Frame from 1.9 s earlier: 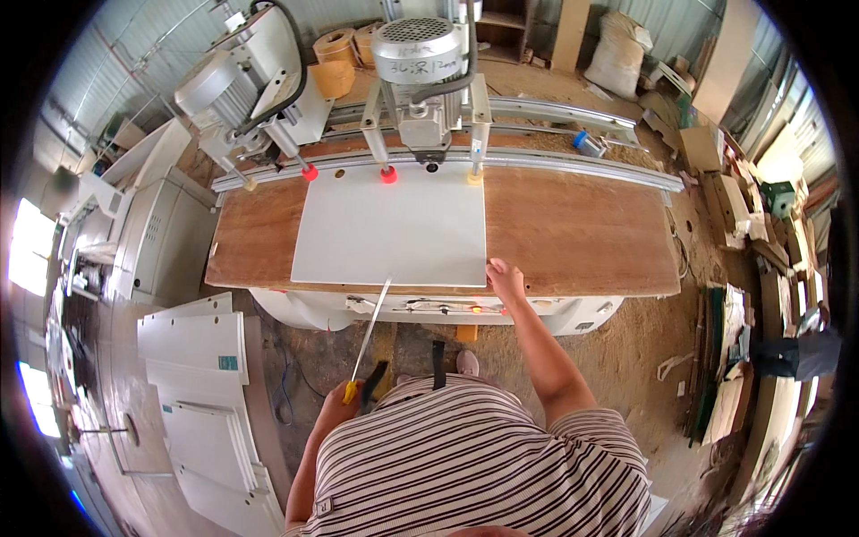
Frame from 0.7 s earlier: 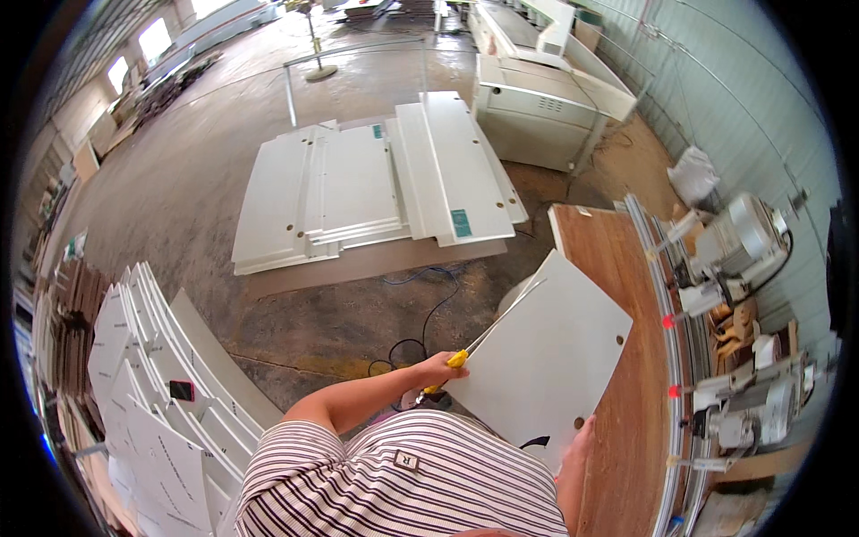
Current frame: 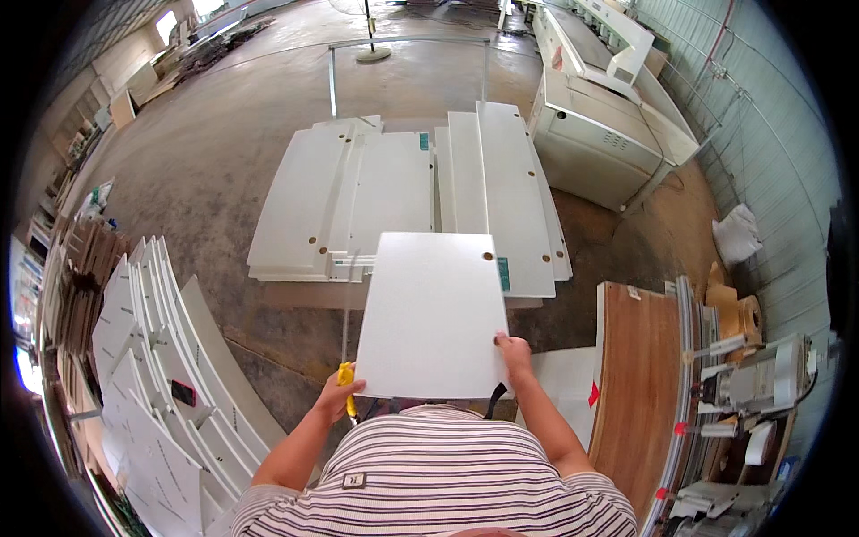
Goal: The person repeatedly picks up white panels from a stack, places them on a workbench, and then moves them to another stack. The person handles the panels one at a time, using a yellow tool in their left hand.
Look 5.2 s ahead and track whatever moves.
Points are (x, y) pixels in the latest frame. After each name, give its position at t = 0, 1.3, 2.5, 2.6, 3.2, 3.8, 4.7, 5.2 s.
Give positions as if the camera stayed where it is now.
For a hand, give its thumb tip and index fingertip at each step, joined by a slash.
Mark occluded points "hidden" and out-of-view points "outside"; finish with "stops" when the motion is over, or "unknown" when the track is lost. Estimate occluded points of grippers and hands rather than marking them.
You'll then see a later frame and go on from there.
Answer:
yellow air blow gun with long nozzle: (346, 376) (335, 254) (506, 378) (506, 385) (415, 492) (356, 536) outside outside
small white panel: (432, 313) (394, 184) stops
small white panel: (161, 463) (161, 463) (161, 463) (161, 463) (161, 463) (156, 455) (185, 475) (201, 484)
left hand: (364, 381)/(365, 368) (338, 257)/(336, 259) (492, 391)/(488, 388) (495, 398)/(492, 395) (398, 490)/(405, 488) (343, 527)/(348, 525) (356, 530)/(361, 530) (314, 530)/(319, 532)
right hand: (498, 334)/(497, 348) (442, 250)/(447, 252) (427, 466)/(423, 466) (416, 467)/(413, 468) (229, 487)/(217, 493) (163, 443)/(165, 439) (201, 468)/(188, 453) (201, 444)/(209, 432)

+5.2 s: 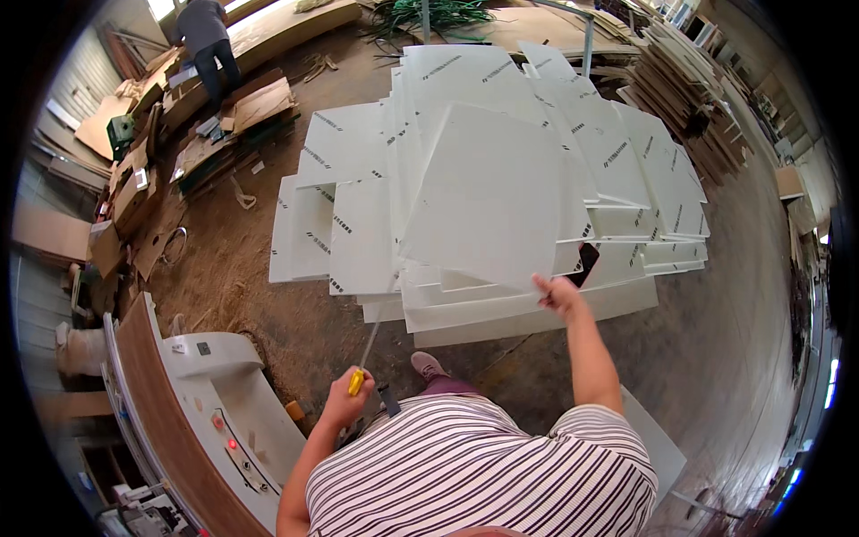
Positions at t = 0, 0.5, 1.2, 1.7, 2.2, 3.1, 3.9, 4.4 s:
yellow air blow gun with long nozzle: (356, 383) (373, 343) (316, 503) outside (325, 507) (342, 520) (322, 521) (314, 524)
small white panel: (486, 199) (451, 252) (260, 382) (205, 449) (203, 458) (199, 462) stops
left hand: (372, 383)/(366, 381) (393, 343)/(391, 336) (312, 492)/(319, 491) (332, 535)/(334, 533) (319, 501)/(319, 500) (335, 517)/(337, 514) (317, 517)/(317, 516) (304, 515)/(308, 511)
right hand: (533, 275)/(536, 288) (483, 301)/(473, 299) (298, 355)/(300, 355) (204, 436)/(202, 433) (211, 439)/(221, 442) (204, 441)/(213, 444) (205, 444)/(215, 446) (196, 414)/(172, 406)

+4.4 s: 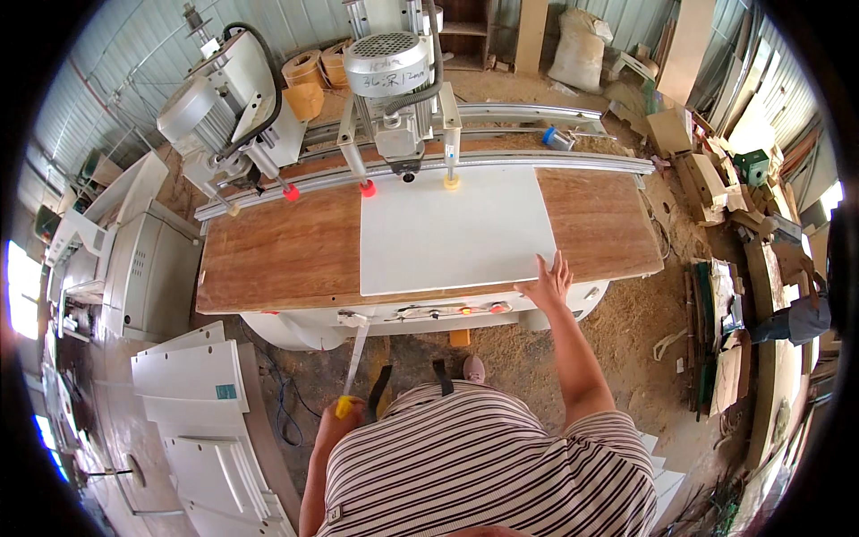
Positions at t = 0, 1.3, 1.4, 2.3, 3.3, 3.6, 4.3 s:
yellow air blow gun with long nozzle: (344, 407) (331, 412) (327, 415) (322, 410) (351, 417) (332, 401) (367, 350)
small white panel: (454, 231) (370, 236) (365, 238) (364, 238) (368, 240) (367, 237) (328, 270)
left hand: (359, 405)/(360, 405) (342, 409)/(342, 408) (335, 412)/(338, 411) (333, 409)/(334, 406) (364, 422)/(366, 420) (345, 394)/(344, 395) (377, 339)/(378, 343)
right hand: (519, 288)/(541, 253) (420, 292)/(433, 259) (415, 293)/(428, 260) (417, 292)/(428, 255) (483, 282)/(489, 267) (463, 272)/(467, 263) (415, 312)/(416, 310)

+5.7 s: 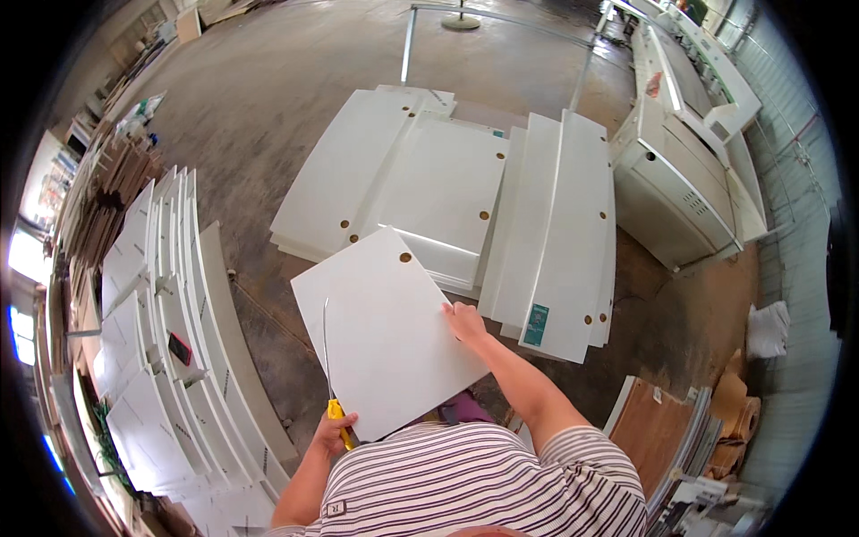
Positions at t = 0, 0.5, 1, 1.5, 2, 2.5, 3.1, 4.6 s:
yellow air blow gun with long nozzle: (336, 411) (359, 396) (369, 383) (375, 379) (397, 338) (436, 310) (436, 290) hidden
small white panel: (443, 181) (443, 181) (447, 181) (462, 176) (484, 153) (466, 155) (472, 144) (447, 138)
small white panel: (387, 333) (390, 320) (384, 306) (375, 301) (399, 271) (432, 264) (430, 259) (456, 183)
left hand: (358, 416)/(354, 402) (379, 396)/(372, 386) (390, 382)/(378, 373) (396, 374)/(380, 369) (417, 333)/(403, 327) (447, 306)/(441, 306) (447, 291)/(436, 292) (402, 499)/(406, 500)
right hand: (445, 304)/(455, 318) (438, 284)/(448, 292) (490, 235)/(497, 240) (507, 216)/(511, 216) (543, 141)/(543, 137) (483, 188)/(484, 169) (475, 214)/(476, 186) (460, 347)/(470, 348)

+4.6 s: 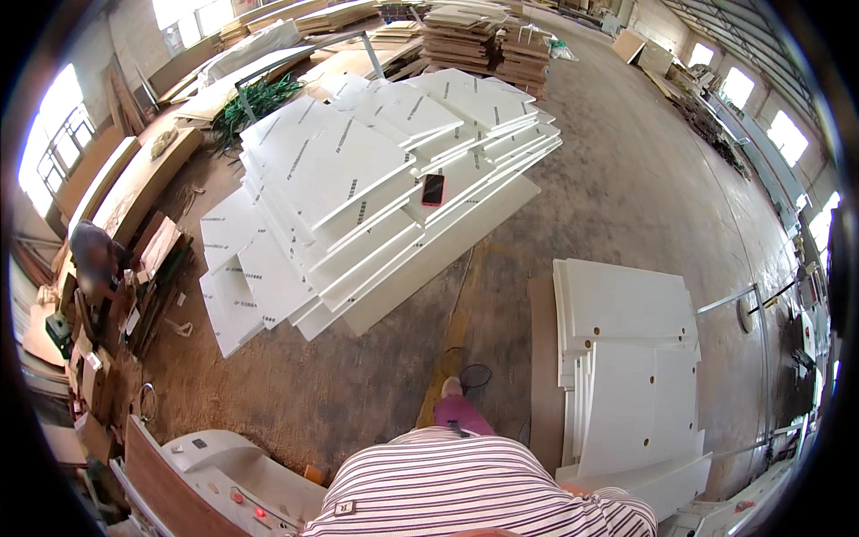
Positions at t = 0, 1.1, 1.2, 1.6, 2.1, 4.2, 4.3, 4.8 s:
yellow air blow gun with long nozzle: hidden (353, 435) (319, 399) (340, 283) (323, 265) (306, 254) (331, 264) (361, 260)
large white panel with printed film: (325, 164) (325, 164) (325, 164) (325, 164) (325, 164) (325, 159) (342, 162) (360, 142)
left hand: (358, 456)/(358, 460) (358, 414)/(360, 418) (340, 393)/(341, 397) (352, 283)/(350, 299) (358, 259)/(355, 269) (317, 250)/(316, 258) (342, 258)/(339, 267) (373, 258)/(368, 263)
right hand: (530, 466)/(530, 474) (536, 343)/(536, 351) (530, 344)/(532, 350) (467, 252)/(468, 257) (439, 163)/(440, 169) (414, 171)/(414, 179) (437, 175)/(436, 182) (451, 129)/(452, 134)

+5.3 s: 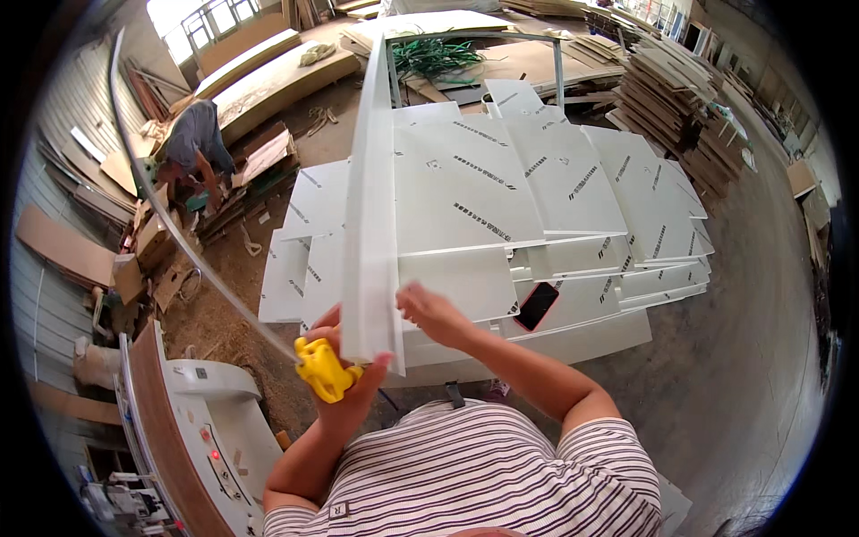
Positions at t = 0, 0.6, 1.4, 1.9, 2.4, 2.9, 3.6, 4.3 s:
yellow air blow gun with long nozzle: (323, 369) (204, 408) outside outside outside outside (274, 524) (243, 502)
large white panel with printed film: (372, 208) (311, 231) (243, 394) (131, 419) (127, 475) (198, 484) (188, 455) (167, 439)
left hand: (388, 352)/(345, 329) (245, 375)/(207, 373) outside outside outside outside (255, 510)/(261, 504) (230, 490)/(230, 486)
right hand: (400, 299)/(405, 305) (370, 342)/(360, 363) (274, 333)/(262, 356) (173, 372)/(179, 380) (126, 456)/(129, 443) (190, 505)/(192, 498) (210, 430)/(197, 442) (185, 406)/(179, 429)

